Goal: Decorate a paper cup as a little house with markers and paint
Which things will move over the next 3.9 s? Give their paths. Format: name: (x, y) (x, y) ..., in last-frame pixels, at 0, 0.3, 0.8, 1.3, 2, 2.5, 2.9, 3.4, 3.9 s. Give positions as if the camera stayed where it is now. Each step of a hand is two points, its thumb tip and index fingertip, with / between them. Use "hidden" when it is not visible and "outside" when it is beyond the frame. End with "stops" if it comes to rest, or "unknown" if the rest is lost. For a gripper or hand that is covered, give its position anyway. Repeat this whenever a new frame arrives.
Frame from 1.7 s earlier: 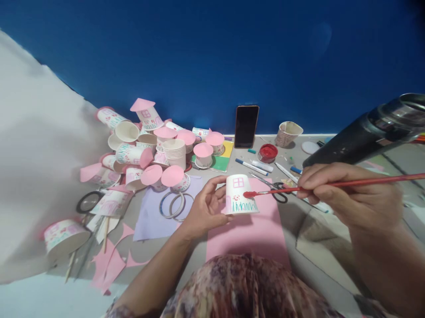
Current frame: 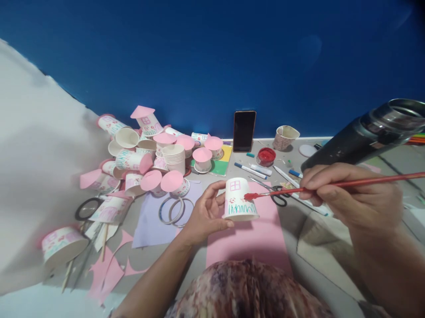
right hand: (311, 187)/(308, 191) (309, 187)/(307, 190) (310, 187)/(308, 189) (312, 189)/(307, 190) (322, 185)/(315, 186) (319, 186)/(312, 188) (314, 190)/(308, 191) (317, 188)/(310, 189) (313, 189)/(309, 192)

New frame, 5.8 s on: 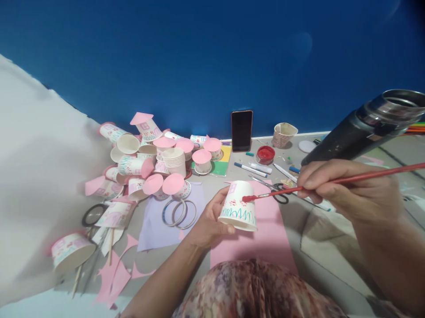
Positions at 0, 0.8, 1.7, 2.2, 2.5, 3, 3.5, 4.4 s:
white paper cup with drawn windows and grass: (239, 205) (238, 205) (241, 205) (240, 205) (239, 205) (236, 201) (244, 199) (229, 192)
red paintbrush: (339, 182) (339, 182) (336, 185) (342, 182) (338, 184) (289, 205) (272, 202) (308, 172)
left hand: (238, 236)/(236, 188) (237, 235)/(236, 187) (240, 236)/(238, 188) (239, 236)/(236, 188) (238, 235)/(236, 187) (241, 232)/(233, 184) (245, 225)/(239, 180) (228, 209)/(225, 179)
right hand: (315, 189)/(307, 188) (323, 188)/(316, 186) (315, 192)/(306, 191) (320, 183)/(318, 184) (318, 188)/(313, 188) (265, 227)/(258, 169) (254, 217)/(243, 181) (289, 173)/(280, 177)

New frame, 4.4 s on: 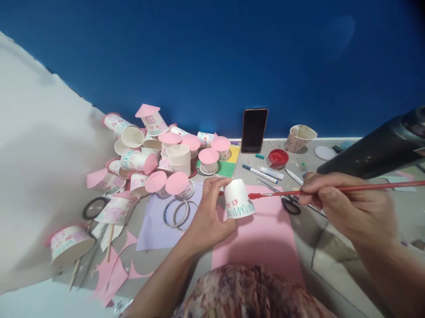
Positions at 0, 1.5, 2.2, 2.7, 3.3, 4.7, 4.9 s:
white paper cup with drawn windows and grass: (238, 199) (244, 204) (247, 207) (247, 208) (247, 207) (248, 209) (249, 210)
red paintbrush: (342, 189) (347, 199) (353, 200) (358, 199) (363, 197) (365, 204) (367, 205)
left hand: (235, 217)/(234, 184) (240, 222)/(240, 187) (241, 226)/(244, 190) (242, 228)/(242, 190) (244, 228)/(241, 189) (242, 231)/(245, 193) (243, 231)/(245, 193)
right hand: (315, 187)/(303, 191) (305, 199)/(299, 209) (309, 197)/(301, 207) (315, 198)/(307, 208) (321, 197)/(310, 204) (325, 204)/(318, 213) (322, 208)/(316, 218)

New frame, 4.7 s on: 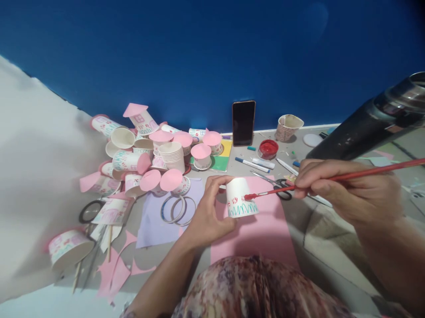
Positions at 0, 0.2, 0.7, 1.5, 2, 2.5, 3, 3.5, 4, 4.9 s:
red paintbrush: (337, 178) (338, 179) (339, 178) (338, 178) (347, 172) (355, 181) (354, 182) (357, 182) (357, 183) (364, 183)
left hand: (235, 218)/(236, 182) (236, 218)/(236, 182) (239, 220)/(237, 182) (239, 221)/(237, 183) (242, 217)/(232, 179) (241, 215)/(230, 174) (241, 218)/(235, 178) stops
right hand: (305, 184)/(298, 192) (302, 187)/(296, 196) (304, 184)/(297, 191) (302, 185)/(296, 193) (321, 172)/(310, 175) (327, 185)/(320, 187) (319, 187)/(313, 193) (322, 188)/(316, 194) (323, 190)/(315, 196) (328, 187)/(321, 193)

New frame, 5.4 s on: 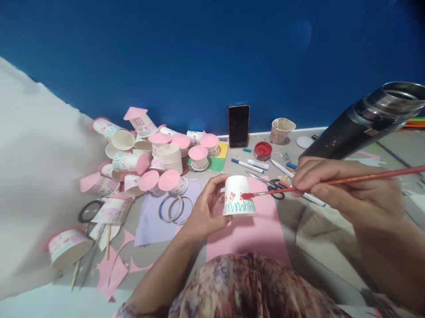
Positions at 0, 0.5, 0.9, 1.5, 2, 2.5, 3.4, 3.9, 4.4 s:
white paper cup with drawn windows and grass: (238, 195) (240, 197) (236, 192) (240, 193) (246, 185) (243, 160) (248, 168) stops
red paintbrush: (337, 181) (339, 178) (343, 178) (294, 195) (290, 189) (369, 149) (352, 166) (353, 167) (356, 167)
left hand: (236, 217)/(229, 178) (238, 219)/(231, 180) (236, 214)/(226, 177) (245, 217)/(228, 172) (239, 203)/(240, 162) (230, 179)/(243, 143) (237, 186)/(249, 151) (238, 188)/(253, 153) (240, 187)/(253, 152)
right hand: (308, 187)/(301, 191) (308, 184)/(299, 186) (320, 178)/(318, 181) (264, 223)/(255, 164) (266, 201)/(259, 158) (363, 144)/(341, 140) (317, 165)/(312, 167) (315, 167)/(309, 172) (317, 168)/(311, 173)

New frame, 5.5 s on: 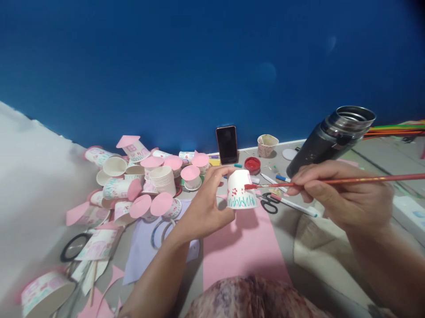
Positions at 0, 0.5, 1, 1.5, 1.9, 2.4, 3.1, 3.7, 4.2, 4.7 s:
white paper cup with drawn windows and grass: (241, 190) (241, 188) (241, 188) (241, 189) (243, 189) (241, 190) (241, 191) (241, 191) (247, 193) (254, 191)
red paintbrush: (333, 181) (339, 182) (338, 185) (344, 180) (345, 181) (345, 181) (344, 187) (343, 190) (346, 186) (294, 206)
left hand: (232, 208)/(240, 173) (232, 209)/(240, 172) (233, 208)/(239, 172) (232, 208)/(239, 171) (232, 209)/(240, 171) (236, 208)/(241, 173) (233, 212)/(242, 175) (235, 210)/(242, 175) (247, 211)/(242, 167) (245, 215)/(246, 166)
right hand: (299, 183)/(295, 188) (303, 182)/(298, 190) (301, 187)/(298, 192) (311, 180)/(306, 185) (307, 180)/(303, 189) (308, 182)/(305, 189) (304, 187)/(302, 193) (300, 192)/(296, 196) (298, 185)/(287, 166) (261, 218)/(260, 163)

